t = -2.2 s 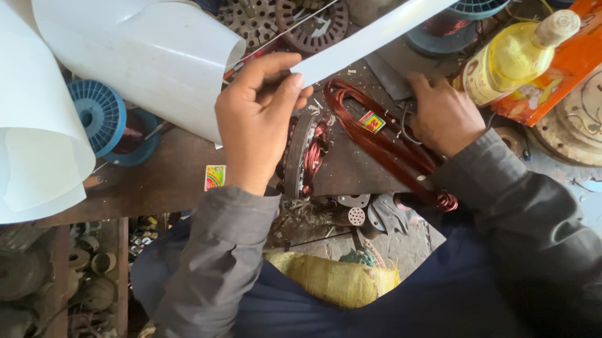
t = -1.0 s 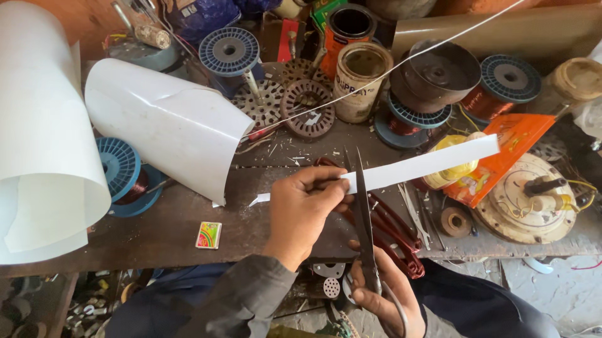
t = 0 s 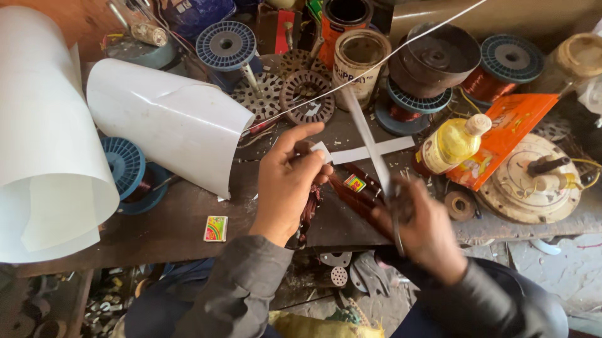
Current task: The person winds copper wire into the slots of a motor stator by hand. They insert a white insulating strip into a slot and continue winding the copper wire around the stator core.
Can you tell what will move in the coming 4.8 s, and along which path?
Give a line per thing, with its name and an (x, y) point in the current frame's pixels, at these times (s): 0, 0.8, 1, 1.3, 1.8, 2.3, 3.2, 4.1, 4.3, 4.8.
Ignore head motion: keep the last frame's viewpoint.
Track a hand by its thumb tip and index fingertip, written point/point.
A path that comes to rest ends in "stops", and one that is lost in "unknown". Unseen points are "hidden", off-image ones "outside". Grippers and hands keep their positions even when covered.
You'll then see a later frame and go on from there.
motor stator with copper windings: (309, 208) hidden hidden hidden (302, 207) (301, 206) (296, 202) (289, 202) (290, 205) (294, 205)
large metal scissors: (384, 178) (380, 165) (385, 169) stops
small white insulation piece: (321, 152) (343, 185) (354, 198) (357, 205) hidden hidden hidden hidden hidden hidden
left hand: (319, 155)/(321, 131) (342, 186)/(343, 172) (350, 199)/(348, 188) (355, 210)/(339, 198) (316, 200)/(303, 171) (312, 192)/(299, 171) (303, 184)/(304, 167) (298, 183)/(300, 166) (302, 188)/(300, 169) (307, 194)/(303, 173)
right hand: (379, 215)/(395, 181) (381, 197)/(387, 166) (358, 209)/(361, 187) (367, 213)/(369, 204) (316, 227)/(315, 219) (310, 219)/(311, 212) (310, 219)/(302, 204) (312, 204)/(320, 192) (304, 201)/(313, 181) (314, 206)/(310, 188)

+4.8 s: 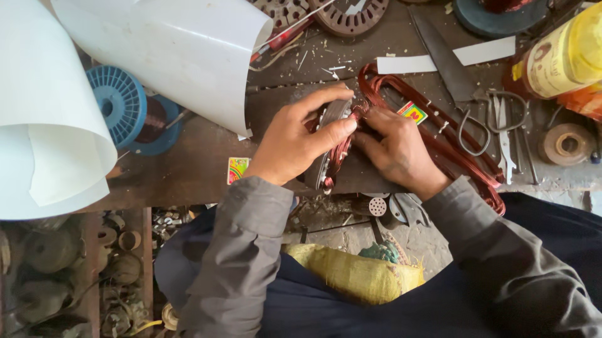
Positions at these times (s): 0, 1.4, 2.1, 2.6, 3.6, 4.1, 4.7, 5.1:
motor stator with copper windings: (333, 143) (331, 133) (333, 133) (339, 133) (338, 132) (333, 131) (356, 135) (355, 185)
left hand: (350, 127)/(346, 99) (338, 99)/(328, 96) (342, 101)/(334, 100) (357, 108)/(348, 105) (355, 109)/(339, 98) (324, 89)/(296, 79) (332, 137)/(320, 141) (335, 179)/(343, 182)
right hand: (358, 139)/(354, 118) (345, 150)/(344, 138) (348, 152)/(350, 141) (352, 157)/(356, 145) (368, 169)/(349, 152) (357, 155)/(357, 139) (373, 132)/(362, 119) (318, 238)/(343, 198)

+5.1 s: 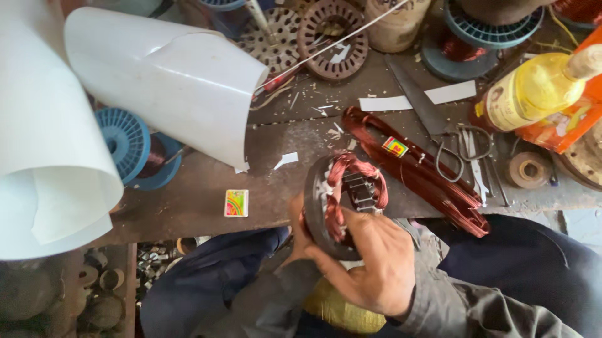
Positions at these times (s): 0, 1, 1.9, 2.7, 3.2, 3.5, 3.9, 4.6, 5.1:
motor stator with copper windings: (346, 202) (400, 171) (386, 183) (385, 181) (385, 182) (375, 187) (337, 217) (327, 192) (330, 193)
left hand: (326, 198)/(334, 201) (367, 201)/(349, 141) (353, 185)/(345, 150) (361, 190)/(349, 154) (349, 198)/(338, 157) (349, 192)/(354, 180) (341, 215)/(360, 200) (286, 212)/(323, 195) (327, 214)/(320, 181)
right hand: (313, 253)/(336, 213) (430, 163)/(412, 148) (389, 194)/(398, 170) (397, 178)/(397, 170) (408, 186)/(400, 174) (367, 207)/(383, 181) (310, 265)/(327, 234) (311, 252)/(317, 205) (343, 178)/(345, 147)

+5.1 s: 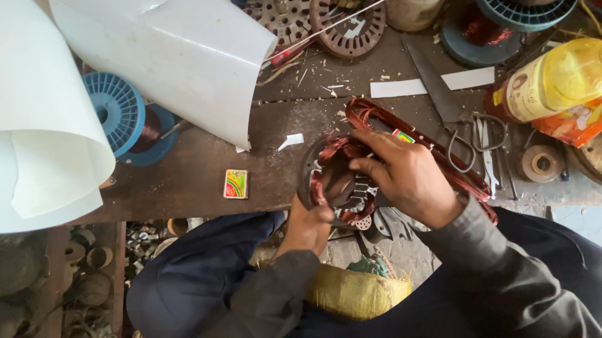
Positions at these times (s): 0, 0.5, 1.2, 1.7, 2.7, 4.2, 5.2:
motor stator with copper windings: (339, 180) (342, 178) (337, 165) (338, 168) (316, 159) (296, 170) (298, 171)
left hand: (333, 202)/(327, 168) (348, 212)/(343, 169) (333, 189)/(330, 151) (336, 194)/(333, 153) (318, 193)/(289, 126) (290, 169)/(273, 141) (293, 167)/(274, 145)
right hand: (355, 166)/(358, 133) (370, 148)/(360, 133) (359, 146)/(363, 116) (353, 143)/(363, 135) (358, 174)/(367, 141) (341, 167)/(342, 157) (351, 168)/(360, 139)

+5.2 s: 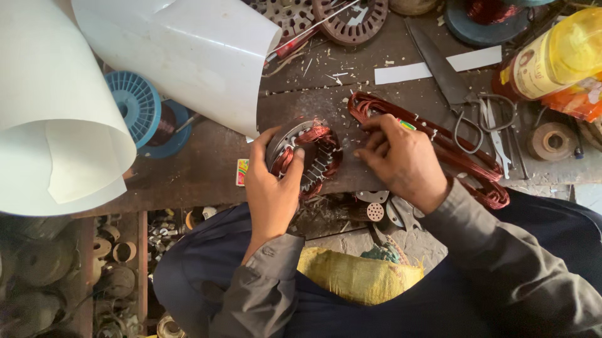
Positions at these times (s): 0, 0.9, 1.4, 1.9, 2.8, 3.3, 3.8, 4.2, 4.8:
right hand: (357, 153)/(366, 123) (358, 149)/(370, 150) (348, 161)/(350, 146) (375, 140)/(377, 114) (367, 171)/(386, 160) (342, 175)/(360, 179) (351, 160)/(351, 154) (355, 148)/(355, 142) (386, 122)/(389, 114)

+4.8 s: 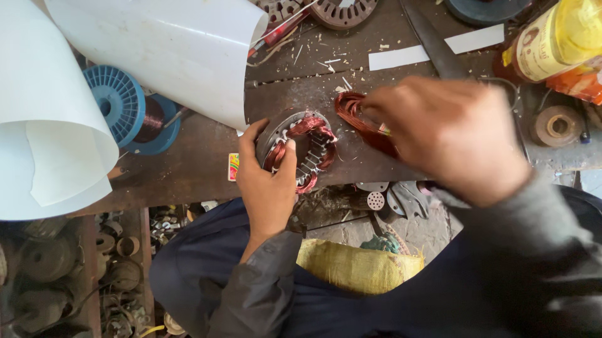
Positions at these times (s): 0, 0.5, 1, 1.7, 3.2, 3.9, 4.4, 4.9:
motor stator with copper windings: (297, 150) (308, 147) (308, 147) (307, 145) (311, 141) (313, 140) (315, 139) (320, 135)
large metal scissors: (446, 64) (446, 64) (446, 64) (446, 64) (446, 64) (442, 54) (435, 47) (459, 22)
left hand: (290, 144)/(267, 124) (311, 148)/(274, 115) (315, 144)/(281, 117) (297, 137)/(288, 116) (310, 154)/(284, 122) (318, 160)/(303, 138) (324, 162)/(308, 133) (324, 157)/(308, 133)
right hand: (379, 106)/(382, 98) (370, 155)/(375, 135) (330, 129)/(339, 122) (324, 122)/(338, 115) (521, 118)/(523, 112) (433, 78)/(438, 65) (430, 66)/(454, 41) (462, 54)/(479, 30)

